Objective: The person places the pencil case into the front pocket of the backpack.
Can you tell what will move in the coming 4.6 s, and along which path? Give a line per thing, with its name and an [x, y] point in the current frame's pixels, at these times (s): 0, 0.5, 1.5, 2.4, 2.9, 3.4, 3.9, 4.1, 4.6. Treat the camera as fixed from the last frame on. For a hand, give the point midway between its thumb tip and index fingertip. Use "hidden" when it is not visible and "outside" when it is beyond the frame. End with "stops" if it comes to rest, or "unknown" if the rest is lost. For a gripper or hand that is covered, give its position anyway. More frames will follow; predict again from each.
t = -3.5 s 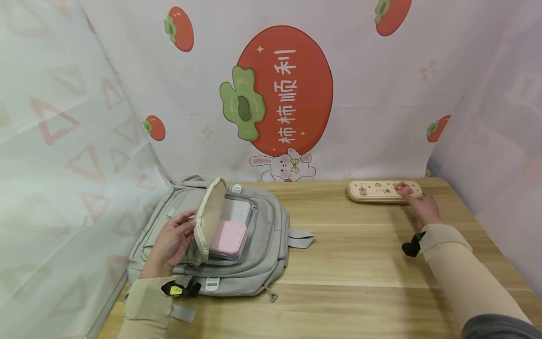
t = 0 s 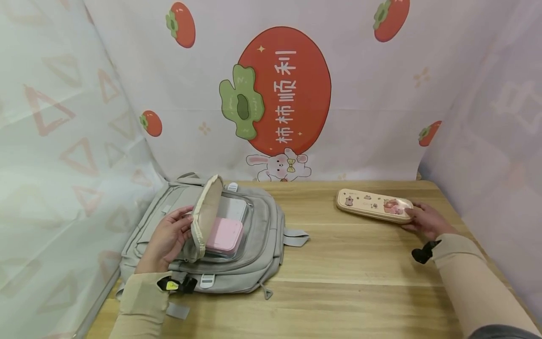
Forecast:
cream pencil case with cartoon print: [375, 206] [371, 201] [363, 203] [355, 201] [350, 200] [345, 199] [342, 199] stops
right hand: [412, 206] [409, 201] [399, 198] [389, 198] [384, 196] [379, 196] [376, 196] stops

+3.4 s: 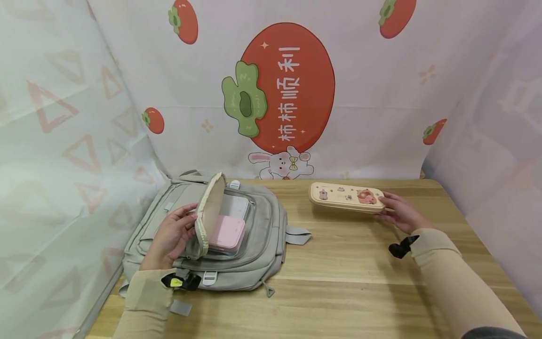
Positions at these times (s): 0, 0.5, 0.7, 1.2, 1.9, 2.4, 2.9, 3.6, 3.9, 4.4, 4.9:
cream pencil case with cartoon print: [348, 198] [345, 198] [344, 197] [342, 198] [337, 198] [330, 200] [325, 200] [322, 199] [316, 199] [306, 199] [297, 199]
right hand: [382, 195] [379, 195] [379, 195] [377, 195] [371, 194] [365, 192] [360, 194] [357, 196] [351, 196] [341, 196] [332, 197]

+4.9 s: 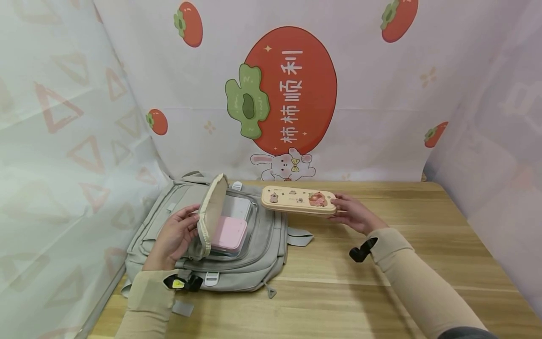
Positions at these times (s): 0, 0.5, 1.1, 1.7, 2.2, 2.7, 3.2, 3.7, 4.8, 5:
cream pencil case with cartoon print: [299, 201] [288, 202] [276, 206] [267, 206] [263, 205] [257, 207] [255, 207] [249, 207] [243, 212] [239, 215]
left hand: [199, 210] [199, 211] [198, 211] [198, 211] [198, 210] [202, 208] [207, 205] [212, 206] [215, 219] [214, 218]
right hand: [334, 198] [321, 201] [308, 204] [300, 203] [294, 203] [290, 204] [286, 205] [276, 206] [261, 208] [254, 212]

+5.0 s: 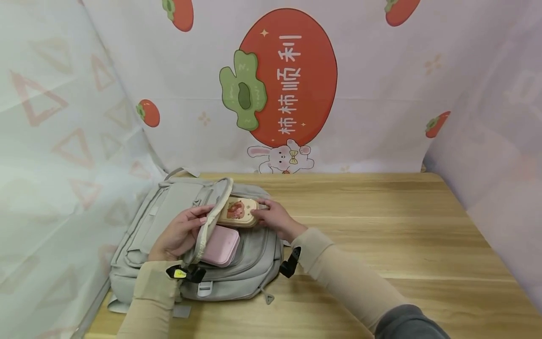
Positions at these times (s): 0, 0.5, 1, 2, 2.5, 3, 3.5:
left hand: [210, 215] [210, 215] [210, 216] [217, 216] [234, 225] [238, 231] unknown
right hand: [252, 207] [242, 207] [236, 208] [276, 211] [299, 214] [295, 221] unknown

